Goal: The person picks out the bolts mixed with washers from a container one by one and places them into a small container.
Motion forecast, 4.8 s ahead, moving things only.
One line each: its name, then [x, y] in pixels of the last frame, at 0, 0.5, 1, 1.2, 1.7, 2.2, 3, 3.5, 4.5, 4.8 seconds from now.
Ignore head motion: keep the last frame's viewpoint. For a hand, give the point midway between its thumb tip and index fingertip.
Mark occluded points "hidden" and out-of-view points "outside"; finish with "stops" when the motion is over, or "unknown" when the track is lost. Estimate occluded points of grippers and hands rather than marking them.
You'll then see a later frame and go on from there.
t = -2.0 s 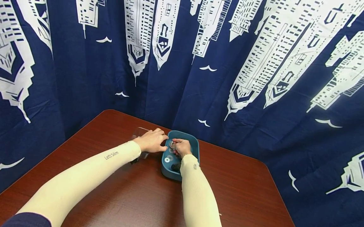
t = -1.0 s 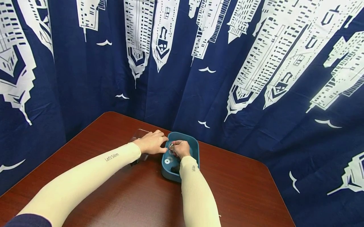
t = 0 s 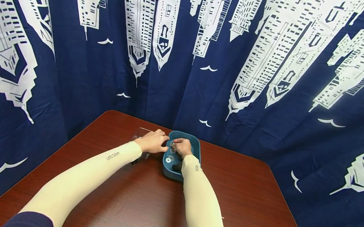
small silver bolt: [173, 145] [175, 143] [175, 141] [174, 140] [174, 140] [173, 140] [168, 137] [165, 135] [157, 134] [152, 135]
left hand: [172, 144] [173, 144] [173, 144] [173, 144] [172, 144] [169, 140] [155, 135] [148, 133] [140, 134] [140, 134]
right hand: [176, 144] [178, 142] [179, 138] [179, 137] [178, 136] [177, 137] [172, 134] [168, 132] [161, 132] [156, 132]

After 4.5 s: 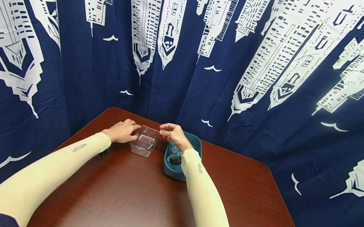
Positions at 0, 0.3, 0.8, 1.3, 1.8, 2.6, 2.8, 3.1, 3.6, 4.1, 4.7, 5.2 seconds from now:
left hand: [143, 132] [143, 132] [143, 132] [143, 132] [148, 132] [163, 134] [168, 135] [174, 138] [178, 140] stops
right hand: [163, 130] [159, 131] [157, 130] [163, 132] [171, 132] [179, 134] [181, 135] [182, 136] [183, 137] [182, 140] [180, 142] [178, 143]

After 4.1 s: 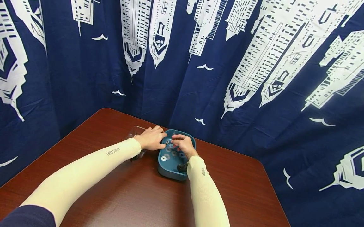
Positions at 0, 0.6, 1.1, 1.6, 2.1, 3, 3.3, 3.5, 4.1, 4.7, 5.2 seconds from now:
small silver bolt: hidden [168, 143] [168, 143] [168, 143] [168, 143] [169, 143] [170, 141] [172, 141] [170, 136] [166, 133] [160, 132]
left hand: [170, 141] [170, 141] [170, 142] [170, 141] [170, 141] [170, 142] [170, 142] [171, 141] [165, 137] [156, 133] [148, 131]
right hand: [175, 139] [174, 141] [172, 143] [171, 143] [171, 143] [172, 141] [174, 140] [175, 139] [174, 134] [170, 132] [164, 131]

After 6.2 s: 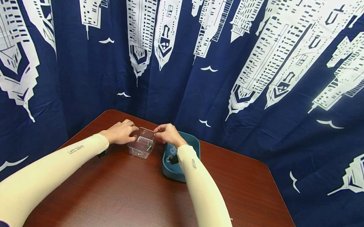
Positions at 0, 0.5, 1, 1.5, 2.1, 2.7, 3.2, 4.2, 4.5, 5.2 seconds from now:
left hand: [141, 134] [140, 134] [140, 134] [140, 134] [141, 134] [151, 135] [161, 136] [173, 144] stops
right hand: [158, 134] [156, 134] [160, 134] [165, 135] [171, 135] [179, 136] [183, 139] [185, 142] stops

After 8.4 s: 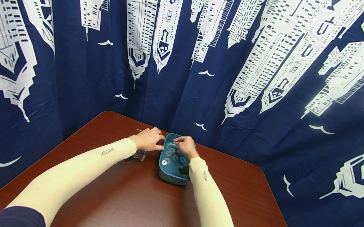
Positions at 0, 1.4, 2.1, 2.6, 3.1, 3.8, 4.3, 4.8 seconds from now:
small silver bolt: [175, 143] [169, 137] [159, 135] [154, 136] [151, 137] hidden hidden hidden
left hand: [168, 144] [144, 134] [137, 136] [136, 137] [136, 137] [137, 137] [142, 136] [152, 138]
right hand: [179, 142] [173, 137] [163, 135] [158, 135] [154, 136] [162, 136] [166, 137] [171, 138]

